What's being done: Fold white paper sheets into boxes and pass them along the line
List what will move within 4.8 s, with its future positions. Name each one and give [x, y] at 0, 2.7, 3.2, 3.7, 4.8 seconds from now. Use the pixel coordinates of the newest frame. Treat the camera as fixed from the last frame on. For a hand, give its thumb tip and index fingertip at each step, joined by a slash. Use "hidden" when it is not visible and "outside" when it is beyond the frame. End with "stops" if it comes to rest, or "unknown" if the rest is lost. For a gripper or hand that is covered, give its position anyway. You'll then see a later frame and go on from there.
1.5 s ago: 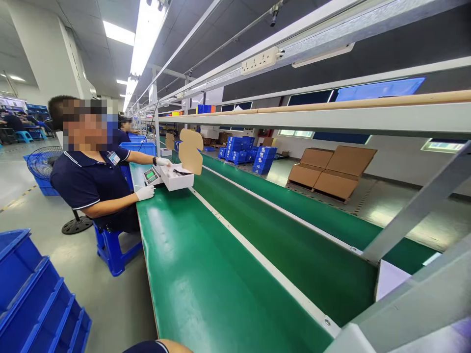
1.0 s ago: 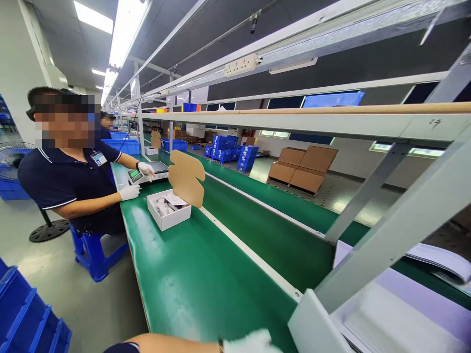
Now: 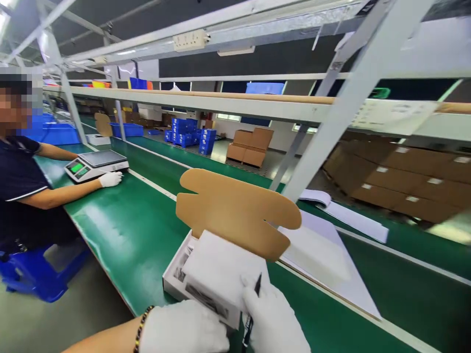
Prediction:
white cardboard box with brown-lined lid: [217, 275] [252, 336] [257, 299] [255, 312] [262, 279]
black pen: [252, 312] hidden [323, 306] outside [305, 342]
white foam sheet: [224, 270] [248, 341] hidden hidden hidden
left hand: outside [214, 250]/[230, 256] [244, 246]/[246, 246] [236, 303]/[244, 282] [231, 271]/[233, 260]

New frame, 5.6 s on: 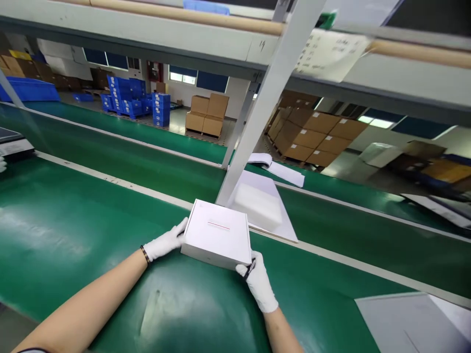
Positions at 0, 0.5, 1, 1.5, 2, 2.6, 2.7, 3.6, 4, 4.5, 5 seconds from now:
white cardboard box with brown-lined lid: [217, 235] [224, 268] [240, 338] [242, 321] [233, 312] stops
black pen: [249, 271] [294, 328] outside [267, 215] [272, 217] stops
left hand: [193, 242]/[196, 222] [182, 266]/[175, 232] [197, 303]/[230, 285] [221, 280]/[236, 290] [225, 278]/[234, 292] [225, 282]/[233, 291] [225, 282]/[233, 291] [225, 280]/[234, 291] [225, 282]/[233, 291] [226, 283]/[234, 291] [222, 278]/[236, 292]
right hand: [240, 257]/[246, 252] [281, 305]/[281, 300] [376, 343]/[349, 334] [258, 218]/[266, 199] [265, 218]/[271, 212] [262, 214]/[274, 212] stops

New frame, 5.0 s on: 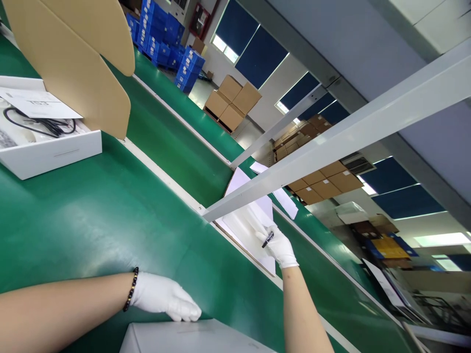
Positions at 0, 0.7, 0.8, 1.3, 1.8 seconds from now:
white cardboard box with brown-lined lid: [191, 338] [191, 338] [191, 338] outside outside
black pen: [268, 239] [262, 238] [263, 238] outside outside

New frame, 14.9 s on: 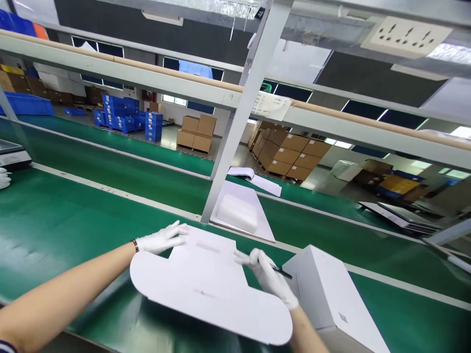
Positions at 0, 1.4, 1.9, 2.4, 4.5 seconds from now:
white cardboard box with brown-lined lid: [208, 275] [197, 253] [205, 230] [195, 258] [194, 273]
black pen: [278, 270] [222, 301] [242, 246] hidden [264, 296]
right hand: [262, 247]/[250, 255] [225, 280]/[213, 265] [228, 239]/[237, 241] unknown

